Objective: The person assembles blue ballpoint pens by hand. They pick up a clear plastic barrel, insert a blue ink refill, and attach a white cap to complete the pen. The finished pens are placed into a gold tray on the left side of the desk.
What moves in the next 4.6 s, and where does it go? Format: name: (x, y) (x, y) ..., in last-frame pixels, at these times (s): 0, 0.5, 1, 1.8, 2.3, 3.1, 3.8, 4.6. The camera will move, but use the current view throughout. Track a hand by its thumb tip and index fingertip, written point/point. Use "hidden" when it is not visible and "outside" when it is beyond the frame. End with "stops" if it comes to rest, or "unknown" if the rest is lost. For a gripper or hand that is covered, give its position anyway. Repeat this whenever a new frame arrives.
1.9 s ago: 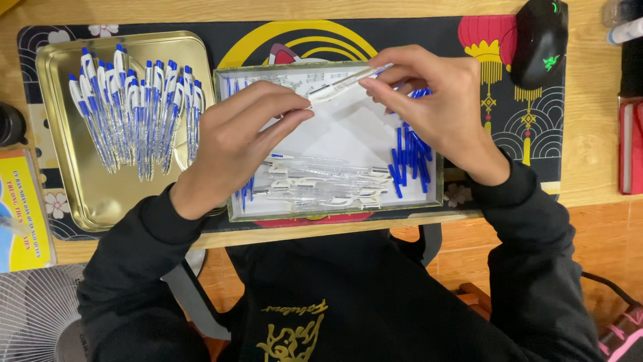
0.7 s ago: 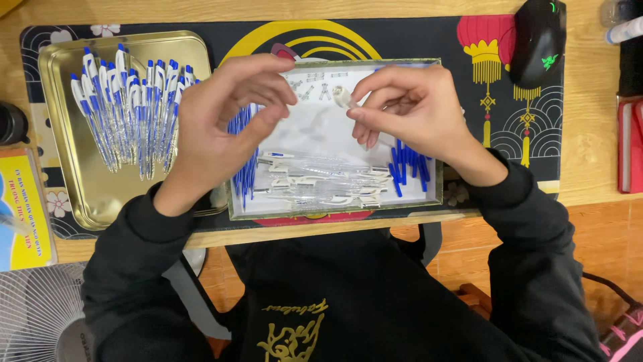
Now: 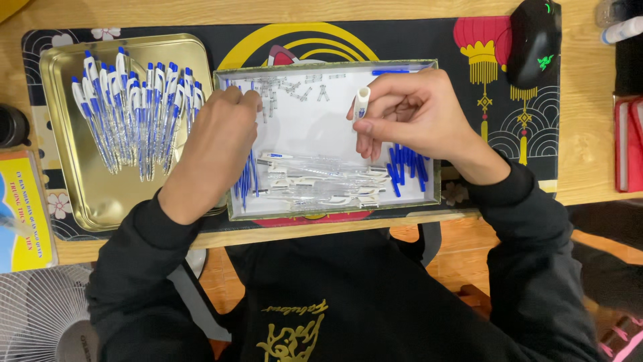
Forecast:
clear pen barrel with white clip: (361, 108) (363, 120) (360, 126) (329, 133) (327, 150) (329, 133) (304, 129) (314, 140)
thin blue ink refill: hidden hidden hidden (235, 93) (218, 100) (324, 125) hidden hidden
blue pen plunger cap: hidden hidden (388, 87) (388, 87) (388, 87) (388, 87) (392, 84) (369, 118)
left hand: (228, 123)/(252, 110) (237, 107)/(242, 106) (245, 101)/(237, 106) (220, 87)/(220, 83) (192, 83)/(187, 86) (336, 137)/(334, 112) (324, 125)/(340, 100) (335, 137)/(352, 119)
right hand: (353, 129)/(355, 125) (356, 141)/(356, 134) (356, 144)/(352, 139) (337, 151)/(335, 144) (328, 160)/(328, 155) (334, 157)/(334, 144) (391, 88)/(404, 82) (365, 123)/(372, 113)

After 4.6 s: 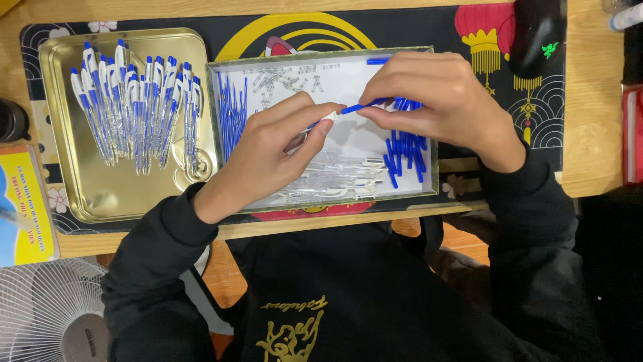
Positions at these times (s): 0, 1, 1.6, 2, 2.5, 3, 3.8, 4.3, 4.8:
clear pen barrel with white clip: (306, 130) (311, 151) (297, 141) (304, 148) (299, 145) (145, 90) hidden hidden hidden
blue pen plunger cap: (362, 106) (363, 141) (344, 131) (343, 142) (335, 137) (148, 59) hidden hidden hidden
left hand: (328, 127)/(345, 108) (343, 154)/(350, 145) (331, 145)/(339, 130) (335, 159)/(342, 131) (333, 152)/(331, 137) (152, 77)/(146, 64) (164, 97)/(146, 71) (173, 98)/(159, 72) (175, 99)/(161, 72)
right hand: (359, 112)/(366, 102) (358, 159)/(354, 148) (366, 139)/(357, 124) (353, 154)/(346, 133) (350, 169)/(334, 136) (333, 107)/(324, 91) (339, 99)/(322, 77) (345, 94)/(335, 91) (421, 46)/(412, 38)

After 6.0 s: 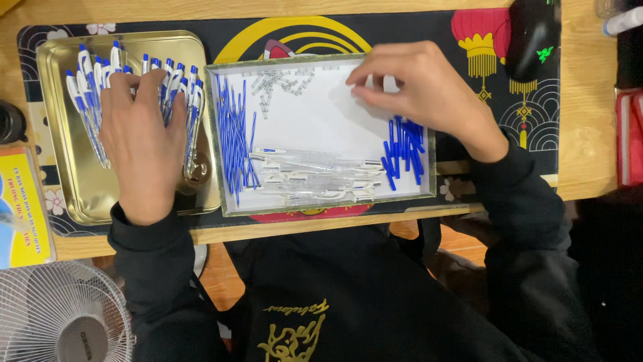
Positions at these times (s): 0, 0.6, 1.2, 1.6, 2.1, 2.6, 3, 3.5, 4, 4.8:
clear pen barrel with white clip: hidden (310, 152) (312, 151) (318, 132) (321, 107) (321, 104) (318, 112) (320, 141) (251, 96) (216, 108)
thin blue ink refill: hidden hidden hidden hidden (210, 122) (231, 133) (239, 135) (312, 146) (263, 124) (287, 135)
blue pen plunger cap: hidden hidden hidden hidden hidden hidden hidden hidden (394, 96) (347, 160)
left hand: (175, 95)/(162, 73) (207, 96)/(208, 89) (246, 128)/(229, 123) (246, 130)/(231, 131) (228, 114)/(219, 112) (245, 131)/(242, 130) (254, 135)/(251, 134) (311, 157)/(323, 158) (258, 114)/(273, 119) (235, 118)/(244, 114)
right hand: (353, 93)/(349, 86) (335, 164)/(339, 150) (332, 154)/(324, 145) (341, 134)/(335, 127) (353, 106)/(338, 101) (355, 103)/(339, 98) (352, 108)/(337, 103) (340, 142)/(317, 112) (388, 100)/(393, 87) (352, 158)/(343, 151)

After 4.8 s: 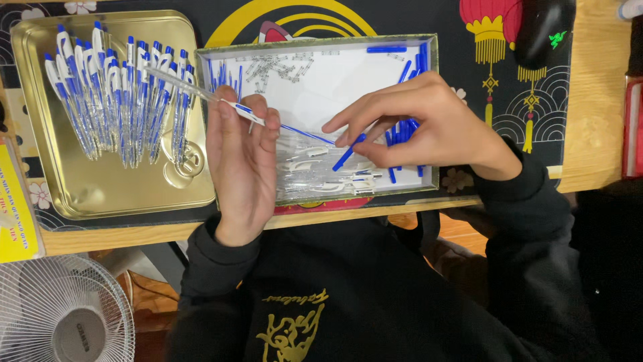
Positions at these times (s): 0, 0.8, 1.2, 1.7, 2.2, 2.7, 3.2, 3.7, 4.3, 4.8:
clear pen barrel with white clip: (206, 96) (223, 111) (213, 114) (226, 122) (238, 127) (253, 129) (247, 128) (259, 129) (266, 134) (267, 136)
thin blue ink refill: (284, 126) (264, 117) (256, 117) (265, 121) (252, 127) (258, 129) (252, 128) (261, 129) (263, 134) (264, 136)
blue pen plunger cap: (349, 153) (351, 120) (346, 112) (327, 118) (320, 124) (323, 127) (328, 127) (332, 130) (337, 131) (337, 129)
left hand: (227, 107)/(237, 102) (244, 119)/(256, 113) (237, 121)/(249, 113) (250, 126)/(261, 120) (263, 130)/(274, 119) (282, 132)/(292, 117) (275, 133)/(283, 118) (288, 133)/(297, 122) (298, 135)/(307, 127) (295, 132)/(312, 127)
right hand: (354, 151)/(344, 144) (359, 124)/(355, 109) (356, 112)/(355, 103) (345, 122)/(341, 115) (340, 131)/(332, 126) (340, 139)/(329, 129) (341, 131)/(339, 122) (342, 137)/(335, 125) (341, 135)/(335, 122) (334, 137)/(337, 123)

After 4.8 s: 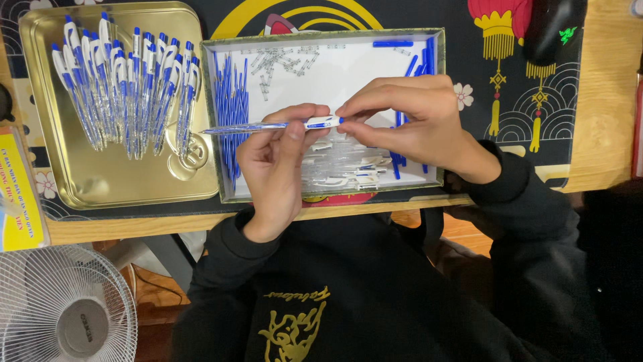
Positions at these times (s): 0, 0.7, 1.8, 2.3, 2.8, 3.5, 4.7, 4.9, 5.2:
clear pen barrel with white clip: (270, 127) (270, 132) (347, 113) (361, 117) (362, 112) (367, 95) (358, 99) (373, 83) (365, 99)
thin blue ink refill: (267, 127) (267, 132) (349, 109) (363, 113) (365, 109) (370, 93) (361, 97) (376, 81) (367, 96)
blue pen plunger cap: (341, 121) (337, 120) hidden hidden hidden hidden hidden (310, 137) (306, 155)
left hand: (299, 123)/(316, 119) (297, 124)/(309, 118) (334, 141)/(351, 109) (345, 143)/(353, 123) (335, 134)/(351, 109) (333, 143)/(327, 116) (343, 144)/(322, 107) (315, 140)/(308, 125) (312, 156)/(302, 146)
right hand: (337, 129)/(341, 114) (339, 127)/(336, 112) (359, 94)/(336, 87) (400, 64)/(377, 76) (405, 57)/(383, 65) (432, 34)/(424, 39) (390, 63)/(405, 51) (440, 30)/(429, 24) (418, 43)/(418, 39)

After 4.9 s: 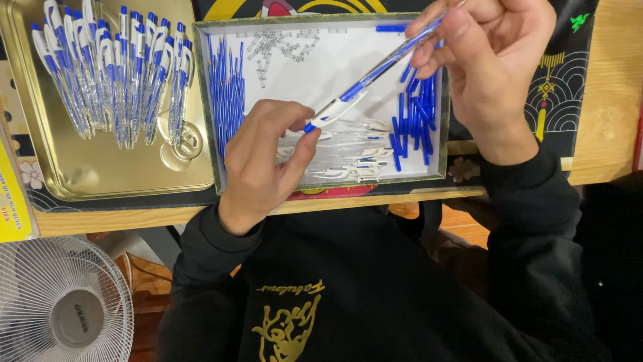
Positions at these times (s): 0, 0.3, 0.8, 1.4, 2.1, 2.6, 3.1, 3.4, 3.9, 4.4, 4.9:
clear pen barrel with white clip: (378, 70) (368, 88) (359, 140) (336, 140) (298, 111) (331, 112) (326, 111) (326, 112) (328, 111) (321, 104) (327, 110)
thin blue ink refill: (381, 68) (371, 85) (362, 138) (341, 139) (305, 115) hidden hidden hidden hidden hidden hidden
blue pen plunger cap: (309, 128) (305, 147) (311, 166) (283, 132) (235, 73) (357, 59) (347, 57) (350, 60) (347, 59) (340, 48) (345, 53)
left hand: (314, 131)/(308, 115) (311, 148)/(300, 137) (313, 172)/(299, 168) (277, 146)/(273, 168) (294, 115)/(321, 115) (327, 122)/(350, 90) (323, 121)/(333, 83) (325, 117)/(341, 87) (328, 121)/(331, 84) (317, 113)/(339, 82) (324, 123)/(327, 83)
right hand: (453, 12)/(439, 6) (428, 27)/(428, 22) (388, 141)/(368, 121) (346, 137)/(351, 120) (343, 170)/(337, 104) (365, 186)/(388, 174) (357, 167)/(382, 168) (347, 181)/(381, 165) (354, 163)/(377, 171) (409, 146)/(389, 159) (369, 171)/(377, 174)

